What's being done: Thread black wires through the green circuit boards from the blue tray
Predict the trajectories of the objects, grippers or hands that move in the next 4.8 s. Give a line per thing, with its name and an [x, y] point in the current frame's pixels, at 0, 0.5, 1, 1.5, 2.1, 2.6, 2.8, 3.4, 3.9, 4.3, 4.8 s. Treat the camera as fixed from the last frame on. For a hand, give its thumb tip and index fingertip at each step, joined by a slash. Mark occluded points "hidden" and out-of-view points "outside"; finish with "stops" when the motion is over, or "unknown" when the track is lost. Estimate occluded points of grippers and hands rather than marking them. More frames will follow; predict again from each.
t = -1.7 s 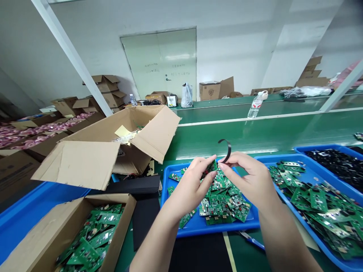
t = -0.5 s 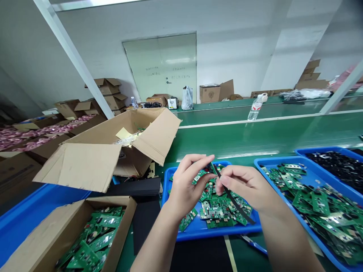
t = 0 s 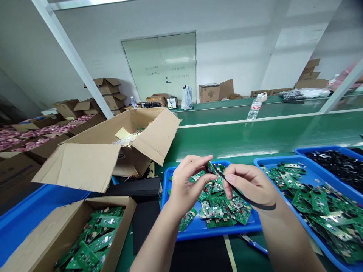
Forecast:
green circuit board: [211, 168] [211, 168] [215, 174] [214, 181] [216, 176] [213, 175] [211, 175] [211, 177] [217, 177] [209, 168] [212, 171]
thin black strip: [239, 193] [238, 197] [239, 201] [240, 209] [222, 180] [215, 167] [214, 166] [217, 164] [220, 170] [226, 163] [219, 175]
left hand: [216, 178]/[215, 157] [217, 178]/[216, 158] [219, 186]/[219, 163] [219, 197]/[218, 175] [219, 191]/[224, 169] [214, 167]/[224, 161] [213, 164]/[222, 161] [216, 165]/[222, 162] [223, 172]/[223, 188] [214, 174]/[219, 155] [210, 175]/[220, 163]
right hand: [222, 175]/[227, 190] [223, 180]/[227, 193] [218, 187]/[228, 199] [217, 195]/[227, 207] [221, 178]/[228, 189] [222, 169]/[224, 178] [222, 166]/[222, 167] [228, 162]/[222, 164] [227, 167]/[214, 164] [263, 160]/[256, 144] [219, 178]/[221, 191]

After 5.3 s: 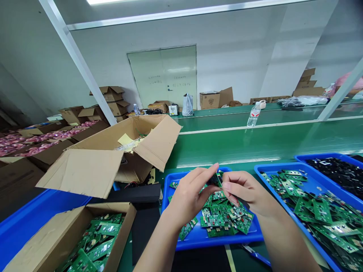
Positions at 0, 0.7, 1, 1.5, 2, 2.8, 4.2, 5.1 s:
green circuit board: [216, 179] [219, 180] [219, 180] [213, 177] [233, 183] hidden hidden hidden
thin black strip: [220, 181] [222, 177] [221, 178] [233, 174] [253, 179] [270, 196] [203, 176] [202, 167]
left hand: [217, 189]/[223, 167] [222, 187]/[226, 167] [218, 182]/[220, 165] [206, 170]/[205, 160] [216, 179]/[216, 170] [205, 197]/[212, 196] [204, 171]/[201, 173] [205, 170]/[200, 174]
right hand: [221, 185]/[231, 198] [224, 180]/[231, 191] [223, 180]/[233, 191] [223, 183]/[234, 181] [244, 182]/[251, 183] [262, 195]/[262, 197] [208, 173]/[203, 172] [204, 169]/[200, 171]

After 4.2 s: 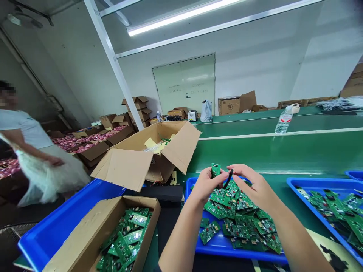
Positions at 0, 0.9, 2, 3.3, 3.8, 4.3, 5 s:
green circuit board: [216, 173] [216, 174] [224, 182] [229, 184] [229, 183] [229, 182] [233, 181]
thin black strip: [228, 179] [227, 171] [226, 174] [229, 174] [229, 174] [229, 174] [234, 175]
left hand: [230, 174]/[225, 176] [231, 173]/[225, 177] [226, 177]/[235, 176] [232, 178]/[235, 183] [233, 176]/[234, 185] [234, 175]/[233, 187] [237, 176]/[234, 192]
right hand: [234, 176]/[228, 176] [229, 173]/[224, 174] [238, 179]/[231, 183] [237, 178]/[231, 181] [238, 179]/[232, 182] [237, 178]/[234, 183] [242, 175]/[235, 176]

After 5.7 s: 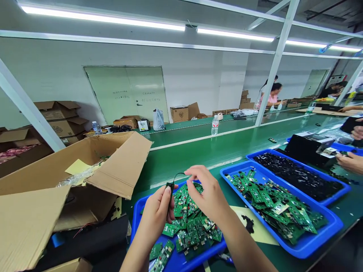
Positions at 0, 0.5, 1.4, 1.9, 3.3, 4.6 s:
green circuit board: [170, 192] [180, 195] [183, 196] [175, 192] [176, 192] [181, 202]
thin black strip: [178, 175] [185, 180] [186, 180] [185, 200] [174, 185] hidden
left hand: [174, 188]/[174, 200] [182, 199]/[189, 193] [185, 201]/[189, 185] [177, 198]/[179, 180] [181, 198]/[175, 190] [180, 199]/[188, 186]
right hand: [190, 182]/[182, 177] [185, 192]/[182, 192] [186, 189]/[186, 193] [185, 194]/[186, 205] [179, 189]/[179, 182] [192, 187]/[188, 192]

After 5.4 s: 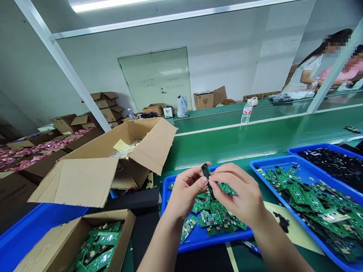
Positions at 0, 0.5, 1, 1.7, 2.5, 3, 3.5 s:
green circuit board: [208, 180] [210, 183] [213, 188] [211, 179] [207, 176] [210, 179] [211, 176]
left hand: [211, 179]/[210, 165] [210, 181]/[215, 169] [217, 192]/[223, 189] [215, 190]/[214, 171] [209, 182]/[209, 166] [213, 186]/[215, 169] [216, 183]/[216, 174]
right hand: [215, 181]/[210, 186] [220, 170]/[217, 173] [222, 170]/[213, 171] [221, 175]/[219, 176] [220, 177]/[216, 180] [218, 181]/[220, 188] [216, 173]/[219, 181]

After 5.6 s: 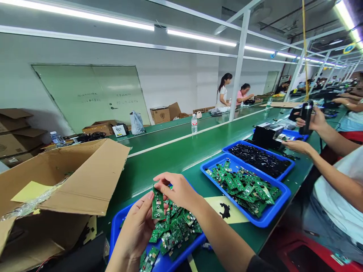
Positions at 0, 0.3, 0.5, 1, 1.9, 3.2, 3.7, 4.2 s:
green circuit board: [158, 203] [174, 191] hidden hidden hidden hidden hidden hidden
thin black strip: hidden hidden hidden hidden hidden outside outside [239, 238]
right hand: [156, 185]/[152, 186] [173, 172]/[169, 173] [218, 159]/[216, 161] [231, 175]/[235, 180] outside outside unknown

